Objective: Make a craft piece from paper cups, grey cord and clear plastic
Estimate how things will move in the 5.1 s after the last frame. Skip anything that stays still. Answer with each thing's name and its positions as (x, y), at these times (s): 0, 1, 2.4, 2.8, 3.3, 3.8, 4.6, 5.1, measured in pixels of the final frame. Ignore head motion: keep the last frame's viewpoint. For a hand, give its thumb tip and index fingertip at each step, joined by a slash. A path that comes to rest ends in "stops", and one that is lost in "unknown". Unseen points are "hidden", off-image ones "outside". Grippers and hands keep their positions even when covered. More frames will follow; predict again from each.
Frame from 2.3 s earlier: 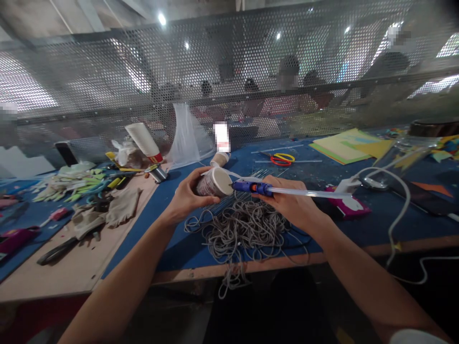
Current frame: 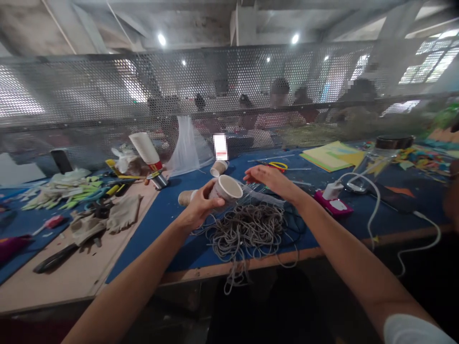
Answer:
bundle of clear plastic strips: (264, 197) (264, 197) (273, 173) (267, 173) (270, 173) (275, 161) (287, 214) (285, 237)
right hand: (251, 172)/(246, 175) (244, 188)/(242, 188) (242, 195)/(241, 194) (243, 196)/(238, 197) (245, 200)/(236, 201) (253, 198)/(240, 193) (252, 194)/(235, 192) (250, 196)/(236, 192)

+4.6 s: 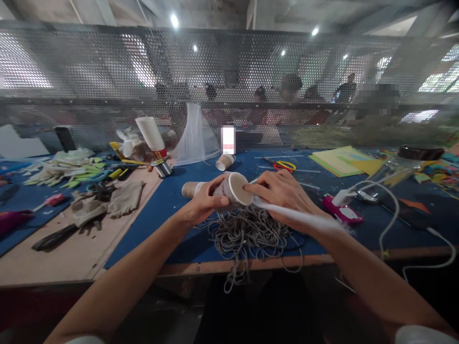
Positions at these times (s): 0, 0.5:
bundle of clear plastic strips: (298, 218) (293, 241)

